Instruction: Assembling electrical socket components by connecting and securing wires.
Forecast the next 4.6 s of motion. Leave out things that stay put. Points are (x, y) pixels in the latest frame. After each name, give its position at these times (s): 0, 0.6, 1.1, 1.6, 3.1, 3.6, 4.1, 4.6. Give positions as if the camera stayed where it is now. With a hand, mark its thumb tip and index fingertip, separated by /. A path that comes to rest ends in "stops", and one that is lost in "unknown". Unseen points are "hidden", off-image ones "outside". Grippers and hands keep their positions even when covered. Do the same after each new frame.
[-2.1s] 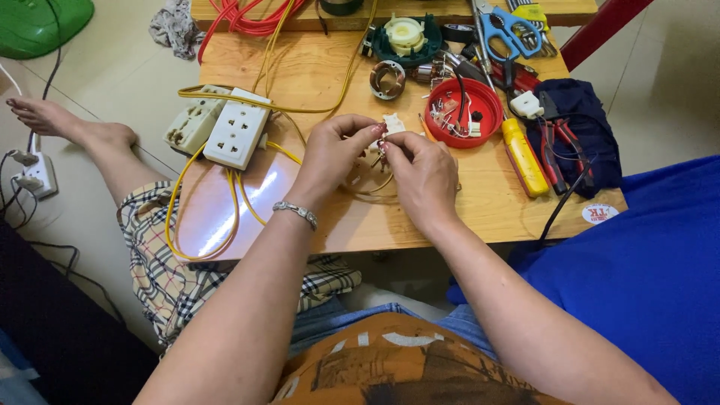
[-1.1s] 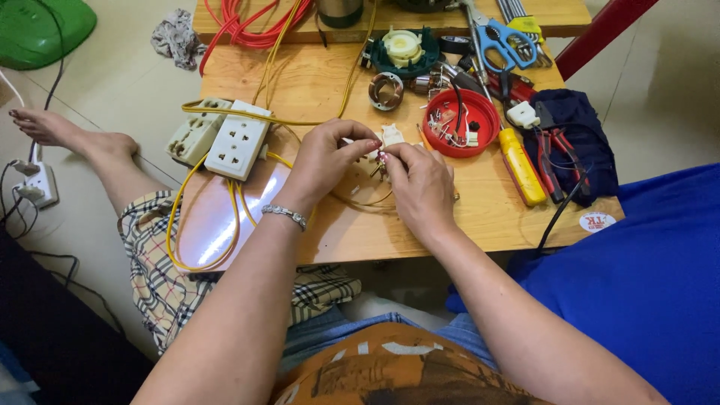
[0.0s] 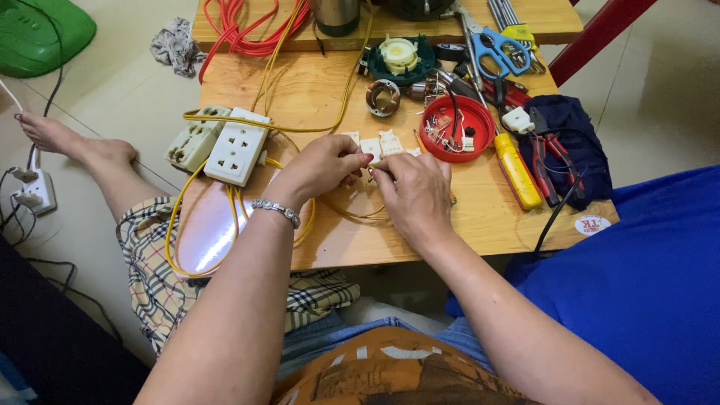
yellow electrical wire: (364, 215) (363, 214) (365, 215) (365, 217) (364, 213) (367, 213) (374, 199) (369, 203)
left hand: (364, 160)/(360, 164) (368, 153)/(364, 162) (371, 159)/(365, 170) (369, 161)/(364, 170) (371, 151)/(363, 161) (376, 147)/(366, 159) (372, 149)/(370, 157) (376, 136)/(372, 134)
right hand: (376, 174)/(376, 171) (377, 169)/(378, 167) (377, 174)/(381, 171) (378, 176)/(385, 175) (379, 170)/(380, 172) (378, 169)/(381, 169) (381, 171)/(386, 176) (386, 160)/(384, 164)

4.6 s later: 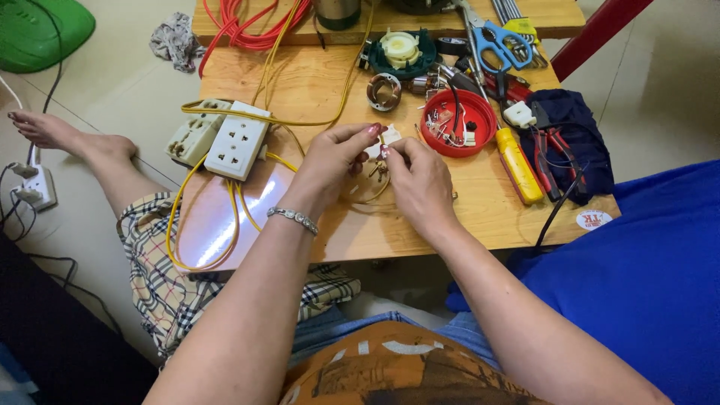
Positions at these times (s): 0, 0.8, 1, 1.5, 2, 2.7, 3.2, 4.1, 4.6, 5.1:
yellow electrical wire: (371, 198) (365, 206) (366, 207) (370, 203) (367, 204) (367, 205) (367, 202) (366, 208) (365, 207) (363, 213)
left hand: (379, 130)/(375, 129) (377, 140)/(370, 149) (374, 143)/(367, 150) (380, 142)/(380, 148) (369, 131)/(375, 129) (372, 139)/(372, 142) (368, 130)/(373, 140) (371, 135)/(372, 140) (378, 133)/(379, 134) (380, 150)/(369, 155)
right hand: (389, 155)/(387, 159) (380, 164)/(383, 167) (376, 165)/(382, 168) (386, 162)/(382, 166) (386, 159)/(380, 165) (379, 161)/(380, 166) (388, 155)/(389, 162) (385, 160)/(387, 164) (382, 158)/(375, 167) (374, 169)/(378, 170)

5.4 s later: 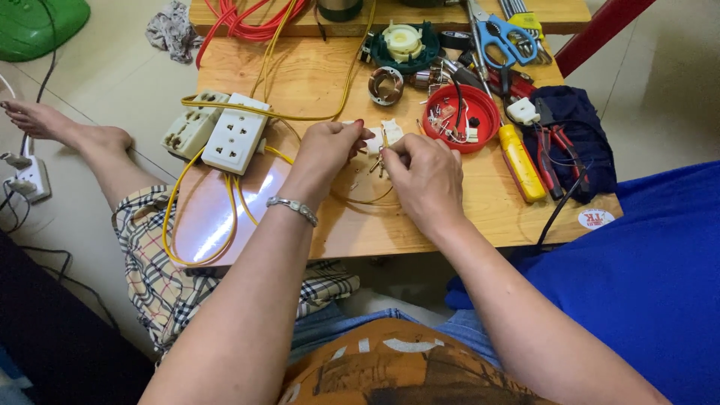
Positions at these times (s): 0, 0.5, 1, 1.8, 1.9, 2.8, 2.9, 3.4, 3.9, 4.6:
small brass plug pin: hidden hidden hidden hidden hidden (360, 148) (360, 148) (363, 149) (368, 156) (358, 126)
left hand: (361, 123)/(367, 138) (388, 134)/(378, 142) (359, 117)/(365, 134) (377, 131)/(373, 140) (376, 130)/(372, 139) (347, 176)/(338, 167) (346, 159)/(341, 151) (356, 154)/(349, 146) (360, 162)/(353, 155) (352, 117)/(351, 117)

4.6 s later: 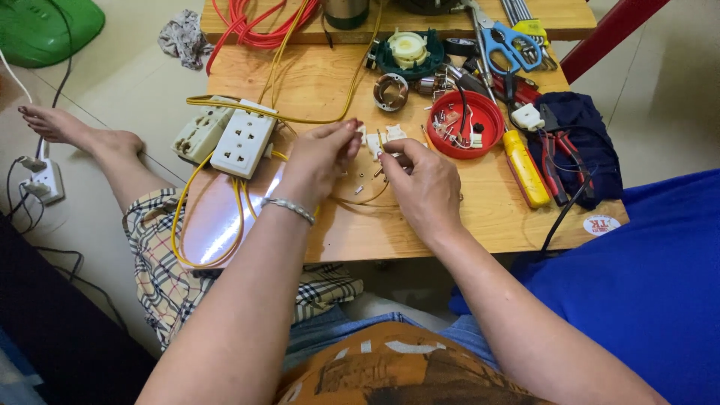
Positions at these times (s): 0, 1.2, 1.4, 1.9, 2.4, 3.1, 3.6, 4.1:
small brass plug pin: (360, 130) (370, 136) (370, 135) (372, 135) (375, 135) (376, 133) (369, 129) (366, 132)
left hand: (354, 122)/(353, 122) (363, 117)/(374, 128) (365, 115)/(373, 128) (368, 119)/(369, 131) (372, 120)/(371, 131) (372, 123)/(373, 134) (364, 121)/(362, 127) (361, 127)/(364, 133)
right hand: (386, 160)/(383, 153) (380, 157)/(378, 156) (381, 157)/(378, 157) (381, 158)/(379, 157) (380, 160)/(380, 158) (388, 162)/(385, 158) (385, 162)/(383, 159) (406, 156)/(403, 152)

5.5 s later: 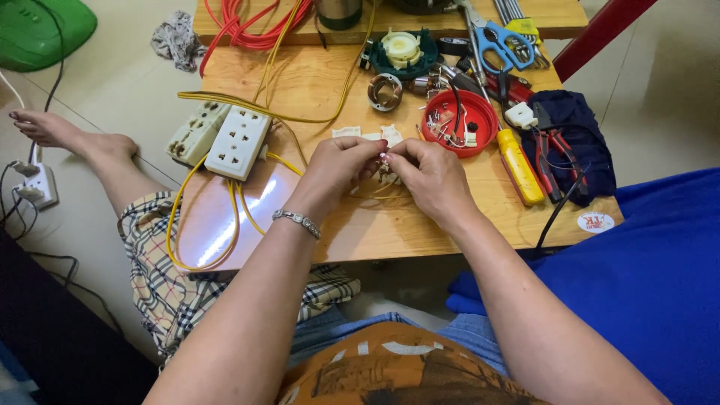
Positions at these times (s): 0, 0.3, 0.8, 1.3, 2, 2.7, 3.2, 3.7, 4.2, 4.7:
small brass plug pin: (382, 153) (381, 160) (379, 163) (375, 165) (375, 165) (374, 162) (385, 150) (373, 140) (359, 139) (359, 137)
left hand: (382, 147)/(378, 157) (387, 147)/(381, 155) (389, 145)/(383, 151) (387, 145)/(381, 152) (386, 145)/(379, 150) (382, 143)/(375, 150) (387, 146)/(382, 153) (367, 135)/(365, 137) (358, 136)/(355, 133) (350, 125)/(354, 130)
right hand: (388, 160)/(386, 161) (385, 166)/(383, 164) (385, 167)/(388, 167) (381, 169)/(386, 165) (384, 164)/(386, 164) (383, 165)/(386, 160) (391, 162)/(390, 160) (397, 159)/(398, 153) (419, 158)/(424, 161) (399, 170)/(406, 171)

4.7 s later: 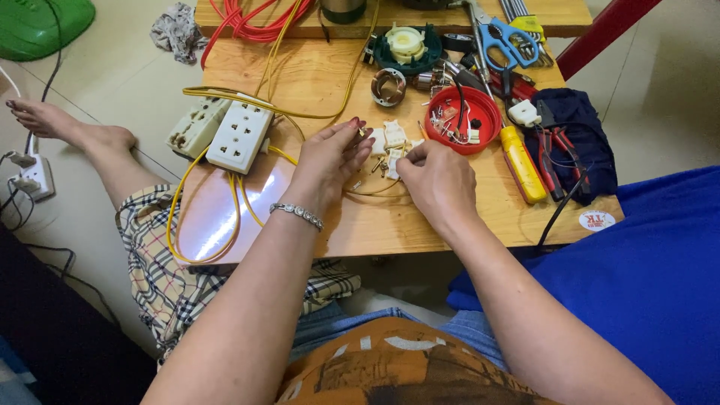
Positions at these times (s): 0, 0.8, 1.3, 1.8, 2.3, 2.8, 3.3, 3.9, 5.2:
small brass plug pin: (362, 132) (368, 129) (370, 130) (371, 131) (373, 130) (375, 128) (379, 130) (378, 131) (382, 109)
left hand: (354, 119)/(357, 125) (363, 114)/(364, 121) (364, 118)/(366, 121) (367, 118)/(368, 119) (371, 116)/(368, 121) (371, 115)/(371, 120) (376, 116)/(375, 125) (375, 119)/(378, 123) (384, 113)/(382, 116)
right hand: (402, 165)/(409, 167) (382, 156)/(376, 146) (383, 158)/(378, 148) (385, 159)/(378, 150) (384, 156)/(380, 146) (390, 157)/(383, 146) (390, 157)/(385, 147) (392, 157)/(387, 148) (390, 146)/(397, 143)

